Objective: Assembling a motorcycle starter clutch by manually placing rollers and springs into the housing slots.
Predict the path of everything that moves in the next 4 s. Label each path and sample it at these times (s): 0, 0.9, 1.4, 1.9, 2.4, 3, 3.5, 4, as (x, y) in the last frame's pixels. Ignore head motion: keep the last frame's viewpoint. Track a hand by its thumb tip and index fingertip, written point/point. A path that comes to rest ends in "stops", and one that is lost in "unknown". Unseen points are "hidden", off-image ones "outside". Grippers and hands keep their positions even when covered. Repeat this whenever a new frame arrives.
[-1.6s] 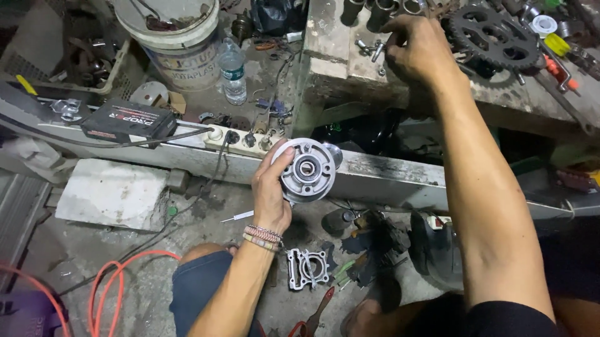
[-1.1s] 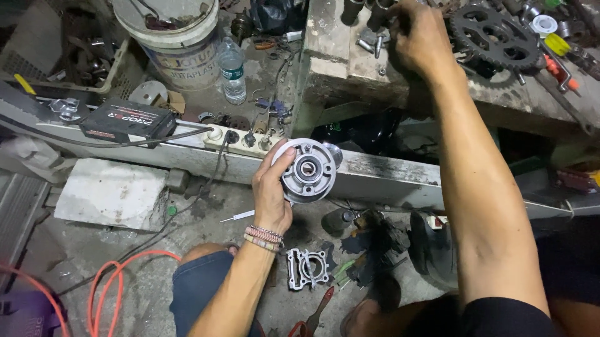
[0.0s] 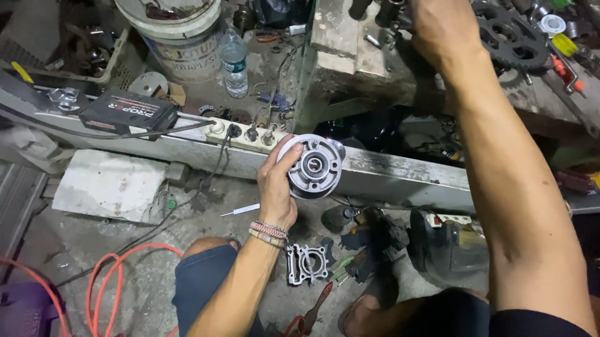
round silver metal hub with center bearing: (313, 166) (335, 191) (335, 192) (338, 196) (339, 199) (340, 207) (334, 199) (334, 197)
left hand: (303, 147)/(292, 136) (333, 175)/(323, 155) (335, 176)/(324, 158) (337, 181)/(328, 159) (344, 185)/(332, 160) (346, 193)/(340, 167) (334, 185)/(328, 160) (331, 181)/(327, 156)
right hand: (432, 16)/outside (370, 183)/(374, 176) (367, 196)/(378, 176) (361, 198)/(363, 184) (361, 202)/(364, 188) (369, 202)/(364, 188) (361, 211)/(362, 193) (371, 194)/(369, 187)

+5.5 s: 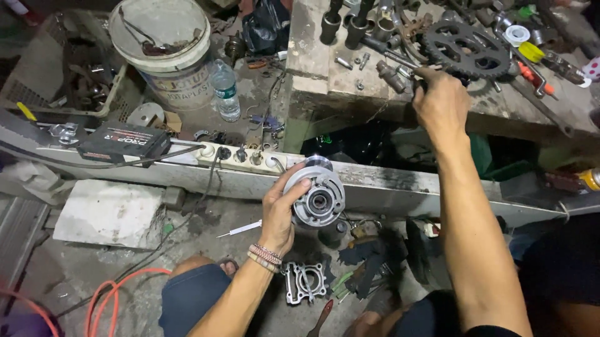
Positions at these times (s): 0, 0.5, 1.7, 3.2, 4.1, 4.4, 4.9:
round silver metal hub with center bearing: (317, 198) (317, 199) (326, 210) (323, 208) (323, 207) (321, 205) (319, 203)
left hand: (309, 183)/(305, 164) (310, 185)/(306, 165) (337, 202)/(321, 179) (336, 204)/(320, 177) stops
right hand: (422, 89)/(415, 70) (424, 83)/(426, 84) (342, 207)/(344, 201) (349, 200)/(353, 217) (341, 205)/(345, 206) (340, 209)/(348, 205) (343, 200)/(347, 210)

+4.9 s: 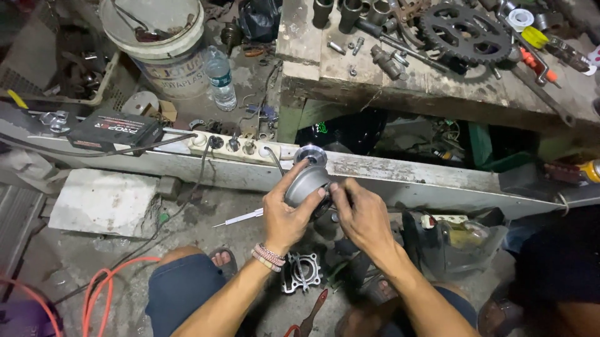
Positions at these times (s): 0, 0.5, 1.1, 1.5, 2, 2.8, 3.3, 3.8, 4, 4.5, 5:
small silver hex nut: (328, 187) (331, 187) (330, 188) (319, 177) (304, 170) stops
left hand: (325, 192)/(309, 161) (327, 192)/(310, 162) (326, 192)/(309, 163) (310, 182)/(300, 159) (288, 172)/(286, 152) stops
right hand: (334, 188)/(338, 199) (341, 187)/(343, 208) (333, 196)/(339, 193) (357, 173)/(351, 190) (333, 196)/(339, 177) (328, 198)/(334, 194) (330, 199)/(334, 195) (330, 199)/(335, 196) (329, 199)/(335, 196) (330, 200)/(335, 194) (332, 196)/(335, 189)

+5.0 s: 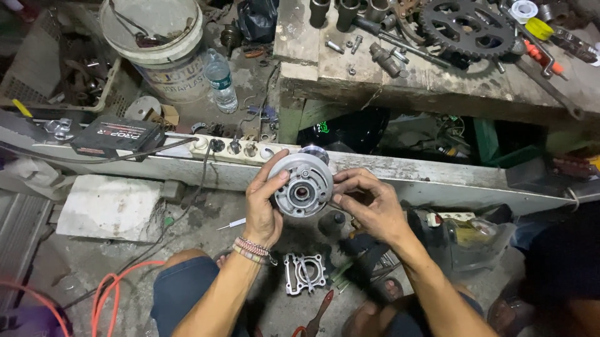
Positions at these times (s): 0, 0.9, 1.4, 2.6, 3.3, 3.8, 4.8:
round silver metal hub with center bearing: (301, 188) (276, 173) (272, 179) (281, 178) (294, 192) (299, 197) (295, 198)
small silver hex nut: (305, 173) (276, 156) (274, 161) (282, 160) (295, 175) (302, 177) (296, 176)
left hand: (286, 175)/(283, 151) (254, 160)/(250, 139) (252, 167)/(251, 143) (262, 164)/(262, 144) (275, 177)/(277, 155) (287, 179)/(289, 162) (282, 177)/(289, 164)
right hand: (333, 198)/(336, 191) (364, 169)/(363, 164) (367, 162)/(364, 151) (417, 51)/(411, 32) (332, 191)/(330, 188) (325, 204)/(320, 202) (310, 202)/(312, 198)

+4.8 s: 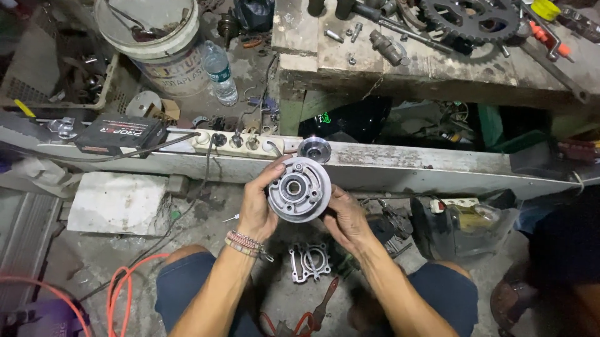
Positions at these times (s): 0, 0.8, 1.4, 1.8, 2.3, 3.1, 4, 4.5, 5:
round silver metal hub with center bearing: (297, 189) (297, 186) (300, 187) (303, 187) (313, 176) (308, 170) (314, 174) (315, 183) (314, 180)
small silver hex nut: (297, 168) (300, 167) (305, 168) (310, 170) (327, 161) (324, 157) (324, 160) (333, 173) (333, 167)
short silver bolt: hidden hidden hidden hidden hidden (324, 187) (323, 191) (317, 201) (318, 197)
left hand: (284, 168)/(290, 156) (286, 168)/(286, 154) (290, 170)/(288, 154) (298, 173)/(293, 154) (297, 171)/(295, 156) (317, 193)/(288, 148) (314, 198)/(303, 152) (297, 198)/(302, 151) (296, 192)/(298, 152)
right hand: (312, 192)/(314, 188) (319, 196)/(316, 186) (315, 200)/(328, 171) (317, 200)/(330, 169) (327, 200)/(339, 162) (333, 194)/(338, 163) (335, 187)/(332, 166) (314, 201)/(319, 173) (319, 201)/(310, 178)

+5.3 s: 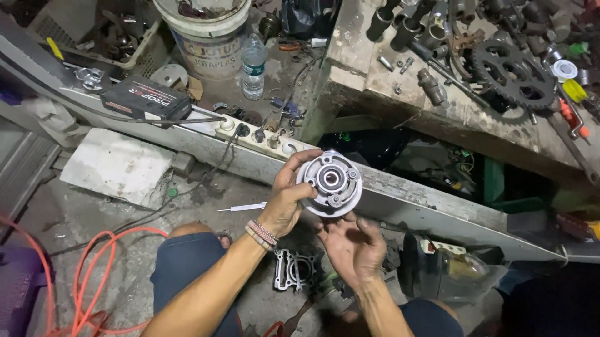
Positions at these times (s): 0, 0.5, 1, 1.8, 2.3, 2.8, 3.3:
round silver metal hub with center bearing: (331, 183) (335, 186) (334, 184) (341, 198) (338, 194) (341, 196) (342, 198)
small silver hex nut: (352, 174) (358, 181) (353, 172) (362, 195) stops
short silver bolt: (336, 199) (341, 206) (339, 196) (335, 215) (334, 209) stops
left hand: (315, 195)/(320, 156) (324, 200)/(329, 162) (319, 193)/(323, 159) (314, 202)/(336, 158) (313, 198)/(335, 160) (321, 199)/(340, 170) (333, 207)/(338, 172)
right hand: (359, 221)/(345, 214) (343, 211)/(337, 201) (354, 212)/(341, 195) (334, 216)/(328, 188) (326, 218)/(321, 195) (336, 207)/(329, 203) (341, 210)/(337, 188)

